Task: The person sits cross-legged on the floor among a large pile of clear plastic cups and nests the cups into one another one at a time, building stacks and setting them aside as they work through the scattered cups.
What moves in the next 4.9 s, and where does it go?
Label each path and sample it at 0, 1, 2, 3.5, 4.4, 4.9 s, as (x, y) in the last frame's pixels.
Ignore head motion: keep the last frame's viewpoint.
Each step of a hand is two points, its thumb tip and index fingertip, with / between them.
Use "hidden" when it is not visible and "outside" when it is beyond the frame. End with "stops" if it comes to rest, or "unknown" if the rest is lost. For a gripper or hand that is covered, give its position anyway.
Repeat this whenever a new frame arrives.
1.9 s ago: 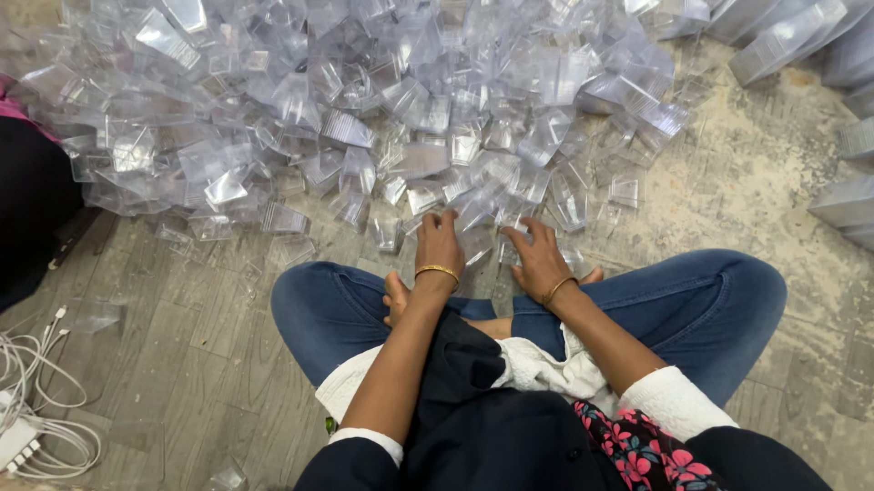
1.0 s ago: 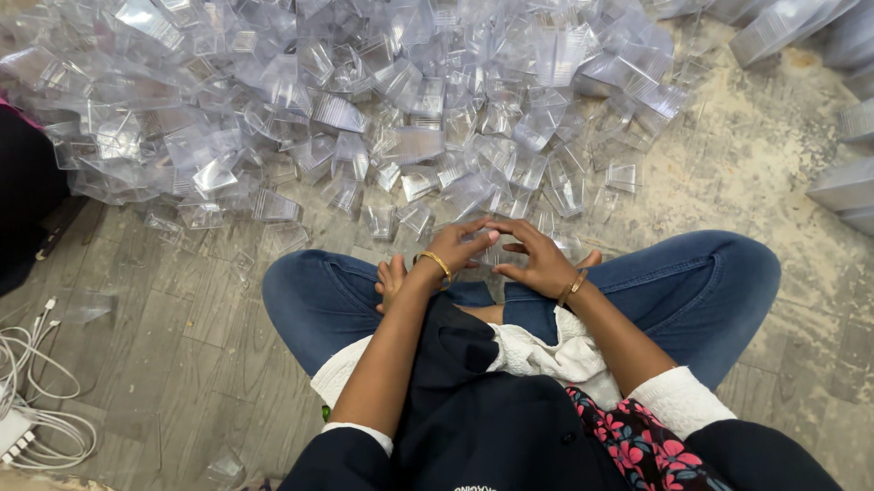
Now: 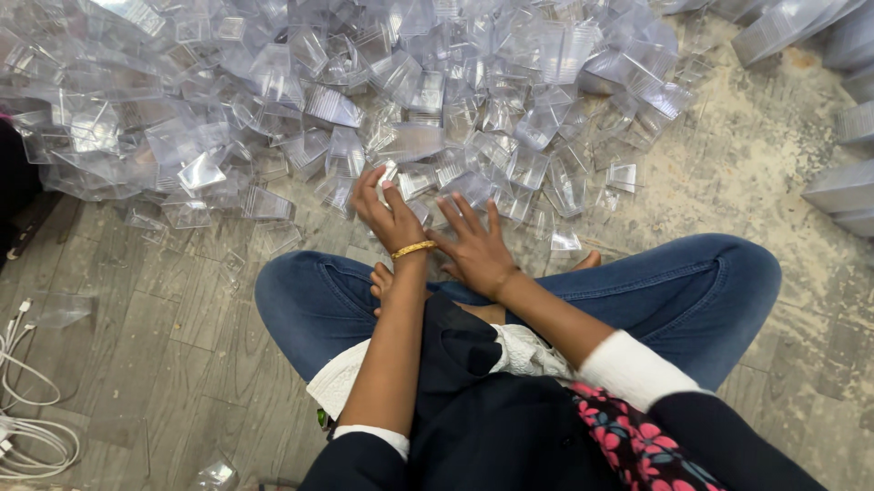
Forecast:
tall stack of clear plastic cups: (386, 188) (439, 202) (443, 217) (465, 237) (462, 216) (463, 219)
left hand: (387, 181)/(382, 168) (443, 191)/(446, 180) (419, 185)/(442, 192) (471, 218)/(478, 189) (463, 196)/(466, 172) (475, 202)/(474, 177)
right hand: (448, 269)/(431, 231) (539, 194)/(569, 148) (462, 203)/(451, 181) (517, 232)/(520, 182) (580, 184)/(605, 170) (583, 169)/(587, 163)

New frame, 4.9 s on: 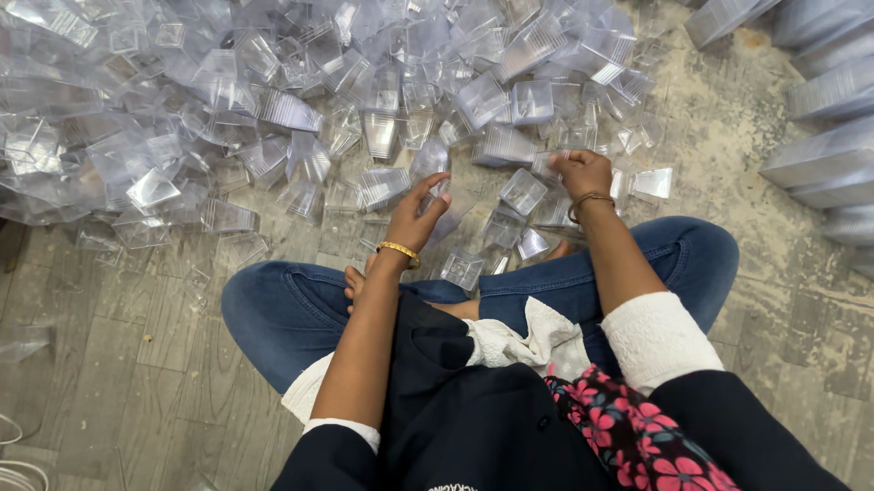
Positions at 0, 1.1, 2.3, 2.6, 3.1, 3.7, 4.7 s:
tall stack of clear plastic cups: (437, 215) (450, 213) (451, 212) (433, 189) (459, 217) (435, 217) (436, 207)
left hand: (448, 198)/(445, 173) (448, 206)/(452, 178) (450, 205)/(452, 175) (425, 179)/(423, 155) (454, 197)/(467, 179) (409, 171)/(431, 173) (433, 194)/(422, 173)
right hand: (554, 158)/(557, 151) (530, 183)/(528, 182) (526, 204)/(526, 180) (480, 271)/(486, 225) (504, 209)/(511, 178) (534, 183)/(532, 177) (449, 229)/(462, 192)

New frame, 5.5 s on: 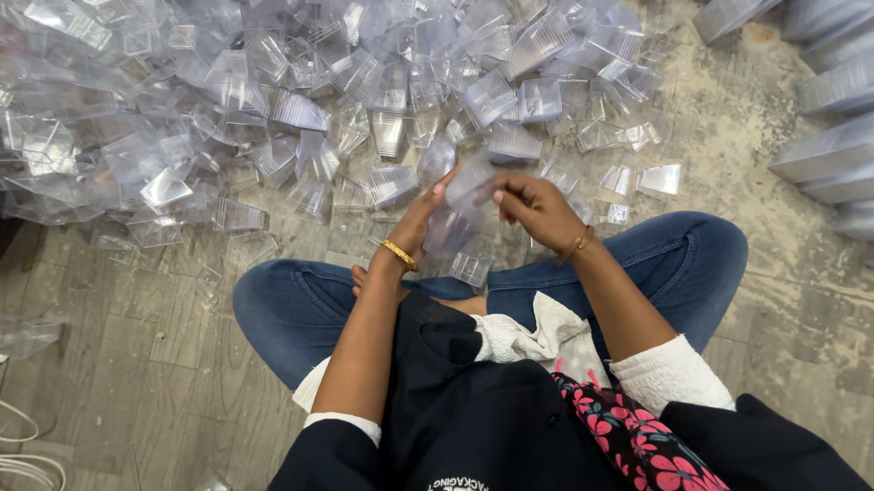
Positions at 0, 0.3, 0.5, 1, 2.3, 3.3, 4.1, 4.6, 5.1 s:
tall stack of clear plastic cups: (451, 225) (459, 236) (437, 205) (431, 202) (460, 227) (458, 229) (461, 229) (458, 223) (443, 219)
clear plastic cup: (561, 170) (561, 170) (561, 170) (561, 170) (561, 170) (522, 192) hidden hidden hidden
left hand: (440, 188)/(459, 169) (457, 197)/(484, 194) (418, 168)/(438, 161) (393, 168)/(427, 160) (461, 198)/(465, 177) (463, 198)/(465, 177) (461, 200)/(464, 182) (456, 196)/(457, 178) (429, 176)/(448, 170)
right hand: (497, 196)/(487, 188) (498, 229)/(489, 227) (523, 201)/(512, 200) (541, 240)/(533, 226) (486, 190)/(478, 181) (536, 173)/(539, 160) (544, 170)/(549, 149) (517, 219)/(514, 215) (616, 134)/(620, 102)

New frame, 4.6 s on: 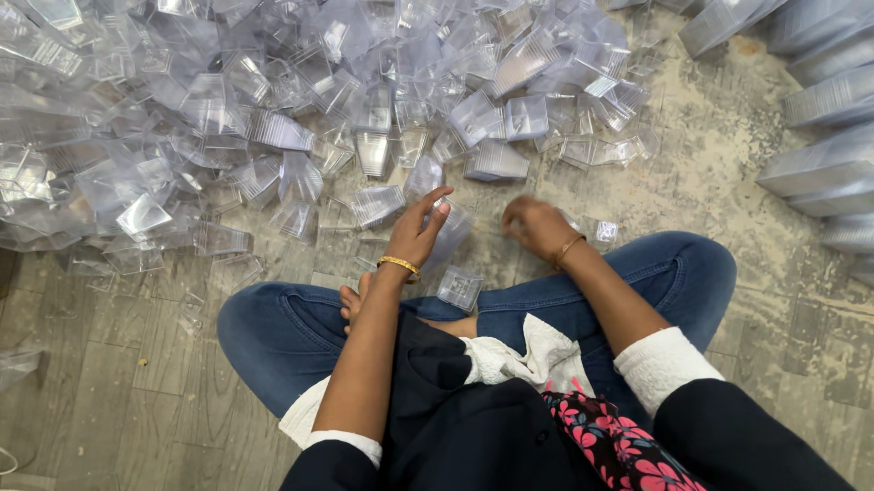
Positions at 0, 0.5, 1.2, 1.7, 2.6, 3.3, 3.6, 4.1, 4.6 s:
tall stack of clear plastic cups: (448, 235) (433, 230) (447, 237) (434, 225) (422, 214) (444, 231) (459, 229) (446, 228) (447, 236)
clear plastic cup: (555, 226) (555, 226) (555, 226) (555, 226) (555, 226) (489, 167) (489, 167) hidden hidden
left hand: (446, 208)/(447, 189) (418, 189)/(437, 181) (444, 205)/(450, 190) (416, 185)/(431, 175) (400, 174)/(415, 159) (442, 198)/(447, 175) (454, 207)/(461, 180) (435, 200)/(443, 181) (437, 198)/(442, 174)
right hand: (508, 229)/(505, 224) (606, 143)/(609, 111) (546, 168)/(551, 160) (510, 188)/(514, 183) (475, 265)/(476, 239) (510, 167)/(502, 166) (497, 181)/(491, 191) (585, 121)/(579, 97) (563, 139)/(569, 137)

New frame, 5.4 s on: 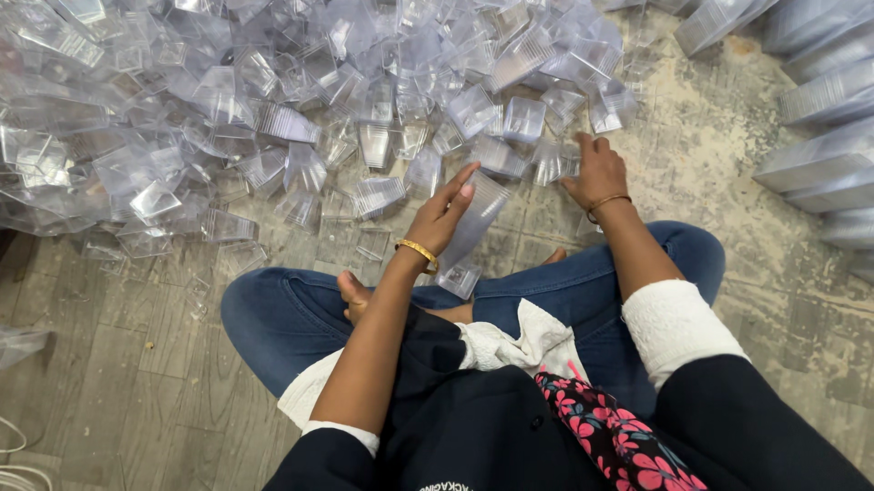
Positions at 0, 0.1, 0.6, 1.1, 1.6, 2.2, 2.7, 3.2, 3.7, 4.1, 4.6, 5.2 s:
tall stack of clear plastic cups: (471, 221) (474, 224) (482, 232) (470, 198) (496, 193) (815, 166) (795, 169) stops
small stack of clear plastic cups: hidden hidden hidden hidden hidden (421, 184) (430, 180) (440, 219) (450, 235) (451, 227) (452, 204) (448, 229)
left hand: (468, 191)/(474, 167) (474, 191)/(480, 164) (474, 192)/(477, 156) (418, 159)/(432, 122) (457, 175)/(462, 145) (381, 218)/(349, 157) (424, 181)/(406, 165) (433, 200)/(447, 187) (461, 221)/(462, 202) (445, 204)/(454, 188) (458, 214)/(453, 178) (448, 213)/(440, 196)
right hand: (561, 181)/(571, 139) (561, 188)/(572, 147) (550, 153)/(518, 168) (474, 253)/(493, 193) (498, 235)/(506, 125) (739, 167)/(742, 162) (550, 163)/(548, 155) (529, 209)/(507, 193) (474, 204)/(471, 196) (485, 169)/(485, 162) (485, 179)/(484, 181) (498, 200)/(494, 192)

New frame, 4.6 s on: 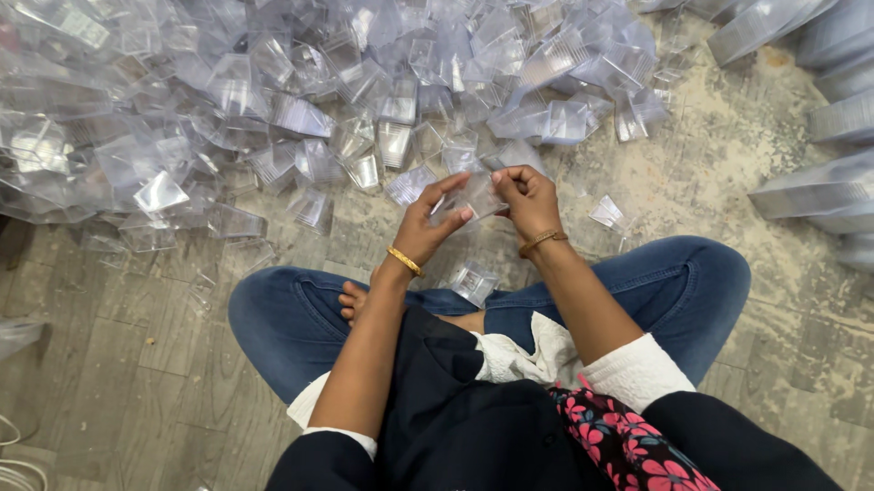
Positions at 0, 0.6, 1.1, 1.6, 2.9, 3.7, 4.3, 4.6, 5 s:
small stack of clear plastic cups: (462, 202) (456, 227) (439, 226) (437, 222) (449, 221) (440, 211) (456, 232) (465, 233) (451, 208)
short stack of nested clear cups: (516, 161) (516, 161) (516, 161) (516, 161) (516, 161) (551, 174) (535, 187) (551, 178) (545, 182)
left hand: (470, 215)/(466, 177) (459, 212)/(450, 193) (436, 203)/(431, 204) (434, 194)/(430, 195) (443, 187)/(454, 174) (430, 177)/(442, 180) (461, 199)/(470, 190) (465, 205)/(474, 184) (445, 186)/(450, 167)
right hand: (497, 178)/(495, 180) (508, 199)/(504, 192) (469, 174)/(463, 125) (499, 230)/(511, 182) (480, 191)/(465, 191) (543, 197)/(569, 152) (549, 190)/(545, 182) (505, 203)/(523, 175) (546, 191)/(560, 171)

